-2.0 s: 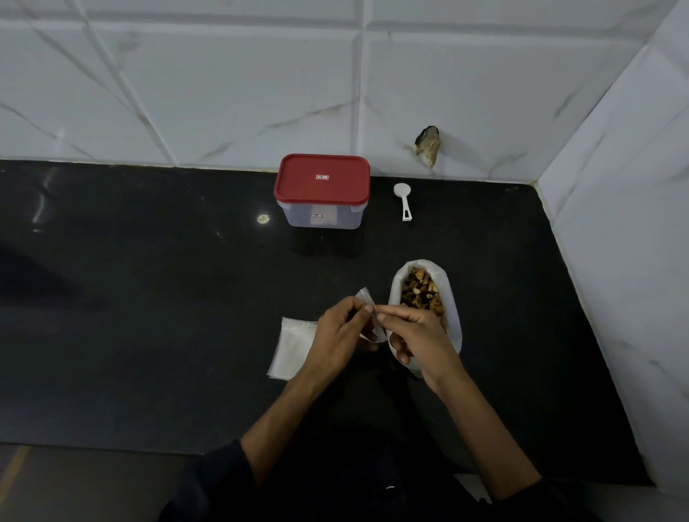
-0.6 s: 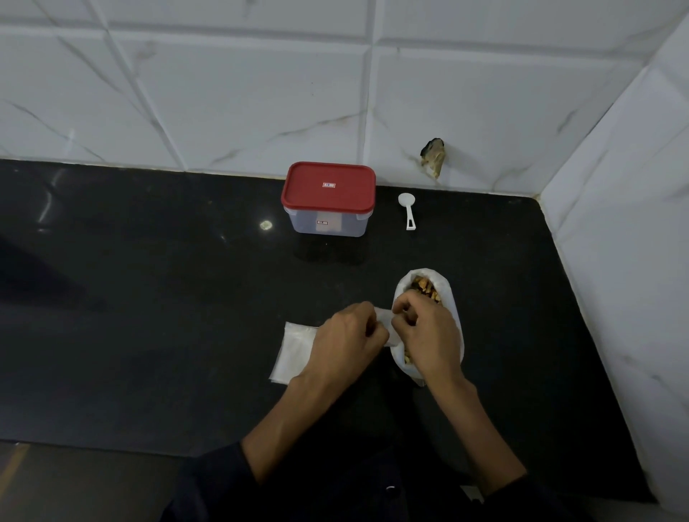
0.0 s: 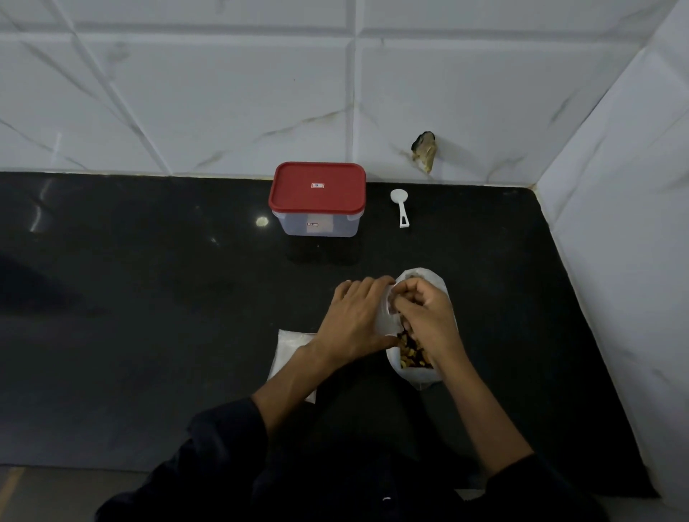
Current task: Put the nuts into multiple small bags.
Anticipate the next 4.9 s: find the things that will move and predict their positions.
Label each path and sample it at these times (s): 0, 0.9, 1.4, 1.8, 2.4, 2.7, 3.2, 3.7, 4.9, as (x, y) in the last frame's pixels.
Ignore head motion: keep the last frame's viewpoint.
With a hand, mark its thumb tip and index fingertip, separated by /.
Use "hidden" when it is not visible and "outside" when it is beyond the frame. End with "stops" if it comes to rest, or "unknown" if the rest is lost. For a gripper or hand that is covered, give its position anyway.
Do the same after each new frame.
small clear zip bag: (385, 314) (388, 252) (383, 262) (374, 314) (385, 328) (385, 324) (381, 318) (386, 319) (394, 320)
white plastic measuring spoon: (401, 206) (402, 204) (411, 211) (439, 298) (446, 319) (448, 319) (440, 322) (436, 330) (413, 320)
left hand: (404, 335)/(393, 281) (396, 267)/(384, 239) (398, 278)/(382, 247) (389, 332)/(374, 301) (394, 339)/(380, 321) (393, 335)/(386, 317) (397, 329)/(386, 312) (401, 332)/(391, 309) (412, 329)/(396, 305)
right hand: (396, 295)/(392, 290) (396, 207)/(406, 212) (409, 222)/(410, 225) (443, 302)/(437, 306) (452, 316)/(444, 311) (451, 316)/(447, 325) (443, 320)/(436, 331) (433, 324)/(427, 328) (418, 319)/(410, 317)

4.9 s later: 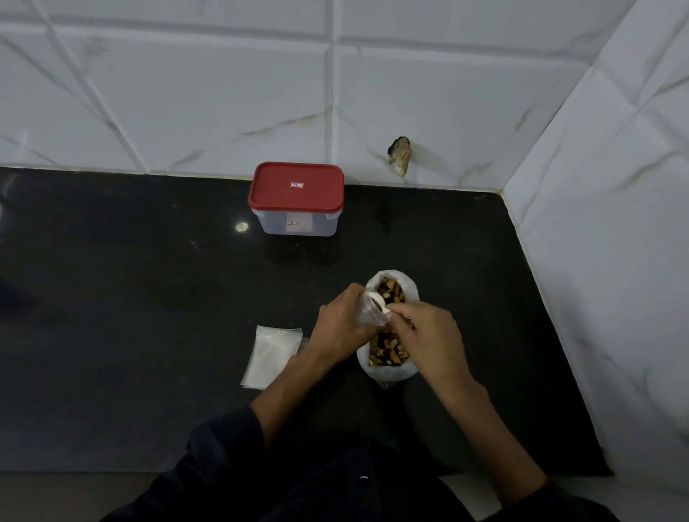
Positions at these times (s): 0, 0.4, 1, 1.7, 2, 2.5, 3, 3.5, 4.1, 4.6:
small clear zip bag: (370, 312) (363, 309) (363, 325) (359, 315) (360, 314) (357, 315) (362, 320) (363, 316) (354, 316) (347, 316)
white plastic measuring spoon: (386, 309) (390, 303) (417, 330) (398, 327) (408, 332) (410, 326) (395, 310) (380, 313) (404, 321) (415, 327)
left hand: (387, 320)/(372, 298) (382, 319)/(366, 291) (372, 329)/(363, 313) (371, 315)/(373, 310) (376, 319)/(375, 306) (373, 326)/(369, 308) (378, 337)/(366, 307) (380, 323)/(365, 298) (371, 327)/(357, 301) (365, 328)/(350, 306)
right hand: (392, 310)/(385, 309) (398, 307)/(390, 296) (415, 333)/(410, 332) (400, 329)/(394, 336) (409, 334)/(403, 334) (413, 330)/(408, 334) (400, 313)/(392, 315) (388, 316)/(378, 305) (410, 326)/(405, 315) (346, 327)/(345, 316)

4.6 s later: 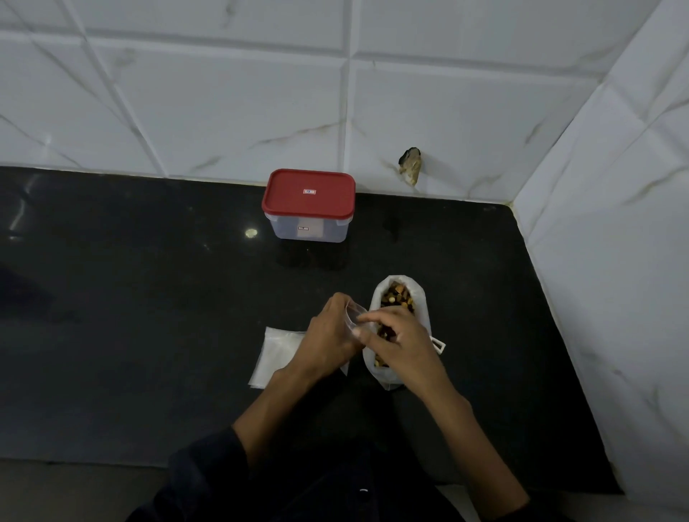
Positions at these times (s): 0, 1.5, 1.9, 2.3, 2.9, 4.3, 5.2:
small clear zip bag: (355, 320) (327, 331) (331, 333) (333, 338) (329, 346) (326, 339) (272, 337)
left hand: (373, 332)/(358, 310) (305, 301)/(314, 301) (304, 301)/(312, 304) (313, 306)/(321, 306) (315, 309)/(322, 313) (317, 313)/(321, 314) (260, 350)/(265, 338)
right hand: (354, 330)/(354, 319) (333, 307)/(328, 302) (336, 309)/(331, 305) (334, 312)/(331, 309) (329, 315)/(323, 311) (341, 319)/(336, 316) (288, 322)/(283, 326)

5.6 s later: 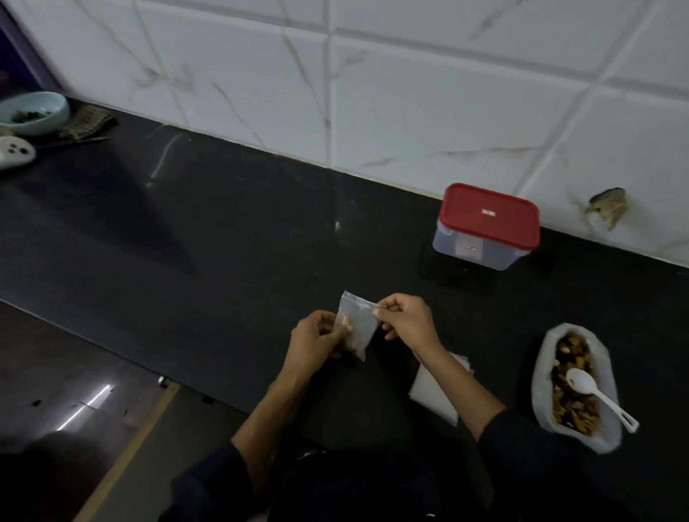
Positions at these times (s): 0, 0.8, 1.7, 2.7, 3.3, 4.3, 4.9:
small clear zip bag: (356, 324) (338, 306) stops
small clear zip bag: hidden hidden (447, 379) (452, 385) (461, 370) (510, 383) (523, 407)
left hand: (348, 325)/(345, 318) (330, 303)/(315, 284) (430, 358)/(427, 340) (442, 360)/(443, 346) (449, 343)/(453, 335) (501, 353)/(508, 339) (533, 368)/(530, 362)
right hand: (377, 311)/(377, 309) (373, 315)/(374, 298) (461, 430)/(437, 396) (470, 431)/(444, 403) (523, 387)/(511, 364) (526, 363)/(515, 365) (537, 368)/(531, 373)

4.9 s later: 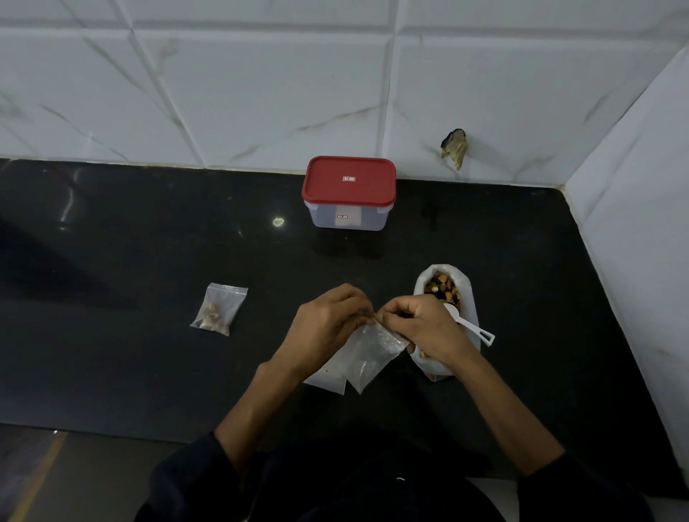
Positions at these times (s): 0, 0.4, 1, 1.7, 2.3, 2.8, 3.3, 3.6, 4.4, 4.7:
small clear zip bag: (369, 354) (385, 326) (375, 319) (406, 304) (402, 307) (411, 308) (404, 314) (411, 317) stops
left hand: (368, 316)/(372, 312) (375, 320)/(379, 310) (389, 332)/(388, 290) (420, 339)/(403, 275) (410, 332)/(393, 271) (429, 338)/(414, 281) (422, 334)/(403, 294) (428, 331)/(407, 300) (426, 329)/(411, 312) (425, 332)/(414, 310)
right hand: (381, 315)/(376, 321) (388, 303)/(381, 303) (391, 305)/(392, 304) (433, 308)/(426, 299) (410, 324)/(424, 338) (407, 326)/(403, 330) (466, 330)/(464, 317) (471, 324)/(464, 315) (465, 326)/(456, 321) (459, 331)/(451, 331)

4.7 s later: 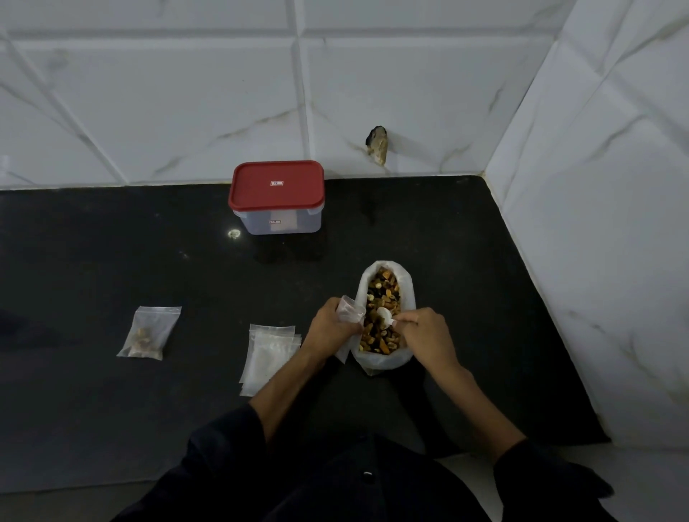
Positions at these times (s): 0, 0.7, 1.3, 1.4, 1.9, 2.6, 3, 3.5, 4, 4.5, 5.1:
small clear zip bag: (348, 317) (349, 314) (344, 313) (342, 312) (351, 305) (353, 302) (357, 303) (354, 304) (353, 304) (344, 320) (341, 321)
white plastic measuring spoon: (394, 320) (393, 319) (394, 314) (395, 313) (386, 296) (387, 295) (376, 301) (374, 305) (396, 298) (386, 336) (408, 305)
left hand: (363, 326)/(352, 306) (369, 325)/(361, 303) (361, 325)/(352, 302) (360, 324)/(347, 300) (372, 319)/(356, 293) (372, 314)/(357, 291) (376, 312)/(361, 288) (374, 313)/(361, 289) (371, 315)/(357, 291) (356, 326)/(343, 311) (353, 323)/(341, 306)
right hand: (395, 320)/(388, 321) (395, 319)/(386, 318) (403, 320)/(393, 316) (404, 319)/(394, 315) (395, 299)/(384, 293) (397, 299)/(385, 285) (389, 310)/(375, 291) (389, 318)/(377, 296) (405, 306)/(394, 292) (393, 336)/(383, 323) (412, 309)/(405, 300)

